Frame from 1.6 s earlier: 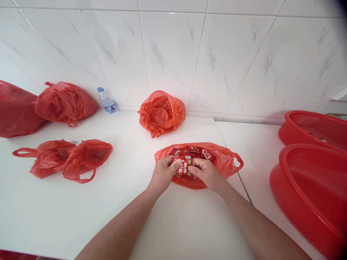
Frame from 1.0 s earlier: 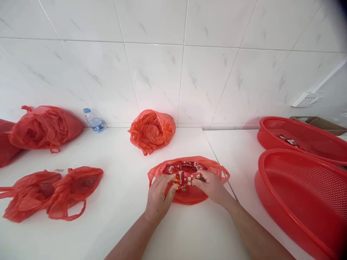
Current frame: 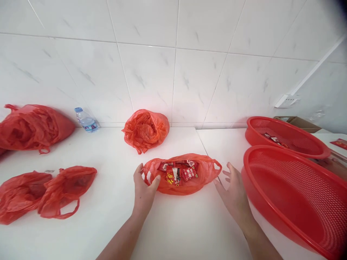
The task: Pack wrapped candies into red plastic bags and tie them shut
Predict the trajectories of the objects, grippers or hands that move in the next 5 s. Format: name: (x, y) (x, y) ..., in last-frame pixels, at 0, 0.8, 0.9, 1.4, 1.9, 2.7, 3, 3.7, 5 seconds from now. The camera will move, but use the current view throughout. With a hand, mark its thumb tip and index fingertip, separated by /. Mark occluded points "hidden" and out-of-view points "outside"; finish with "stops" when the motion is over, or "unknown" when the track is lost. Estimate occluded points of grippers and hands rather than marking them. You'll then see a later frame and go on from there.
red plastic bag: (182, 175) (172, 175) (170, 176) (171, 188) (173, 177) (172, 186) (174, 187) stops
left hand: (157, 175)/(143, 164) (132, 160)/(121, 139) (126, 177)/(110, 152) (162, 187)/(163, 183) (154, 153)/(160, 158) (167, 163)/(162, 157) (171, 167)/(172, 159) (166, 164)/(166, 165) (168, 165)/(169, 166)
right hand: (216, 178)/(228, 162) (216, 150)/(215, 139) (214, 173)/(216, 145) (183, 177)/(176, 166) (185, 148)/(185, 153) (169, 159)/(171, 161) (173, 157)/(172, 159) (183, 153)/(179, 161) (180, 161)/(176, 156)

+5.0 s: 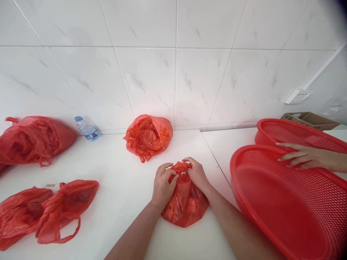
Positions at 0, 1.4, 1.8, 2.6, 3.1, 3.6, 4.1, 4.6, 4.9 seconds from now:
red plastic bag: (184, 198) (181, 205) (46, 194) (53, 196) stops
bundle of red plastic bags: (149, 136) (149, 136) (149, 136) (151, 133) (149, 131) (147, 131) (144, 150) (152, 140) (142, 142)
red plastic bag: hidden hidden hidden hidden hidden hidden (158, 154) (133, 162) (149, 180)
left hand: (175, 175)/(176, 177) (161, 212)/(174, 194) (11, 216)/(10, 194) (157, 152)/(155, 141) (146, 134)/(142, 137) (149, 143)/(148, 144) (159, 163)/(158, 165) (113, 160)/(105, 166) (124, 169)/(126, 167)
right hand: (187, 169)/(182, 164) (193, 163)/(193, 160) (192, 162)/(190, 161) (192, 161)/(188, 160) (193, 160)/(188, 160) (189, 162)/(186, 158) (166, 161)/(164, 157) (171, 150)/(170, 155) (168, 154)/(174, 143)

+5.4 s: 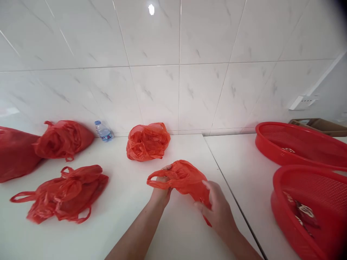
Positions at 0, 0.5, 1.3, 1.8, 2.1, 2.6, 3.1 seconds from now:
red plastic bag: (184, 181) (193, 183) (202, 186) (196, 189) (194, 192) (192, 197) (195, 185)
left hand: (174, 173)/(171, 166) (155, 178)/(154, 171) (170, 183)/(174, 180) (169, 181)/(164, 184) (145, 173)/(137, 162) (173, 201)/(182, 175) (190, 195)/(199, 189)
right hand: (200, 199)/(203, 183) (232, 187)/(230, 189) (235, 185)/(237, 182) unknown

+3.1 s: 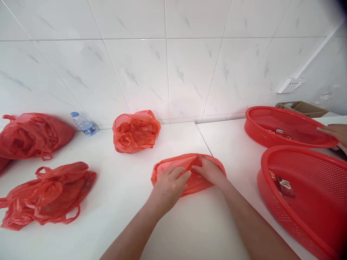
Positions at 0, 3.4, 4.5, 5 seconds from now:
red plastic bag: (188, 173) (176, 173) (181, 175) (182, 174)
dark red and white candy packet: (285, 185) hidden (181, 173) (174, 172)
left hand: (183, 184)/(192, 177) (151, 167)/(149, 165) (153, 172)/(148, 162) (153, 171)/(152, 164)
right hand: (194, 166)/(196, 161) (269, 175)/(265, 177) (197, 172)/(183, 170) (201, 178)/(195, 172)

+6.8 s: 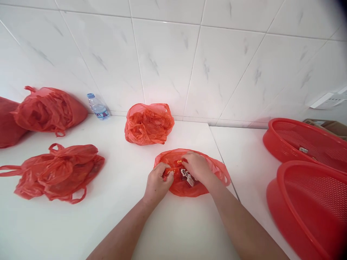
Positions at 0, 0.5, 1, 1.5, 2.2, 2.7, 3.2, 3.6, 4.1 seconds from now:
red candy with gold lettering: (182, 162) (185, 165) (182, 179) (170, 173) (169, 171) (171, 174) (177, 179) (176, 178) (172, 170)
dark red and white candy packet: (185, 173) (185, 173) (185, 173) (185, 173) (185, 175) (192, 170) (193, 170) (189, 174) (194, 166)
left hand: (170, 172)/(170, 172) (171, 171)/(171, 172) (184, 183)/(183, 178) (171, 171)/(171, 172) (171, 171)/(171, 166) (174, 173)/(174, 169) (179, 178)/(180, 170) (181, 179)/(186, 174) (174, 171)/(173, 167)
right hand: (186, 162)/(185, 166) (187, 169)/(187, 165) (186, 182)/(184, 180) (197, 170)/(196, 175) (186, 176)/(181, 171) (200, 168)/(196, 167) (200, 166)/(197, 166) (188, 176)/(186, 169) (198, 168)/(193, 162)

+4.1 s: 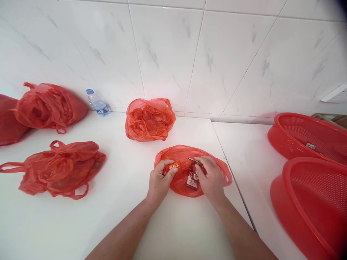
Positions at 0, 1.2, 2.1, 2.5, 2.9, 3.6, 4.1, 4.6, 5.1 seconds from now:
red plastic bag: (191, 170) (191, 170) (191, 170) (191, 170) (191, 170) (189, 167) (196, 164) (196, 199) (205, 202)
dark red and white candy packet: (196, 162) (188, 161) (188, 161) (188, 161) (188, 161) (188, 161) (188, 161) hidden hidden
left hand: (175, 168)/(174, 163) (174, 168)/(171, 158) (181, 177)/(188, 164) (188, 182)/(192, 178) (188, 182)/(189, 181) (168, 163)/(154, 148) (156, 150)/(151, 141) (123, 137)/(127, 145) (144, 227)/(153, 170)
right hand: (200, 165)/(194, 159) (194, 169)/(196, 174) (206, 173)/(197, 159) (204, 169)/(200, 159) (206, 164)/(202, 155) (218, 169)/(222, 158) (238, 169)/(235, 169) (287, 155)/(281, 157) (245, 214)/(233, 169)

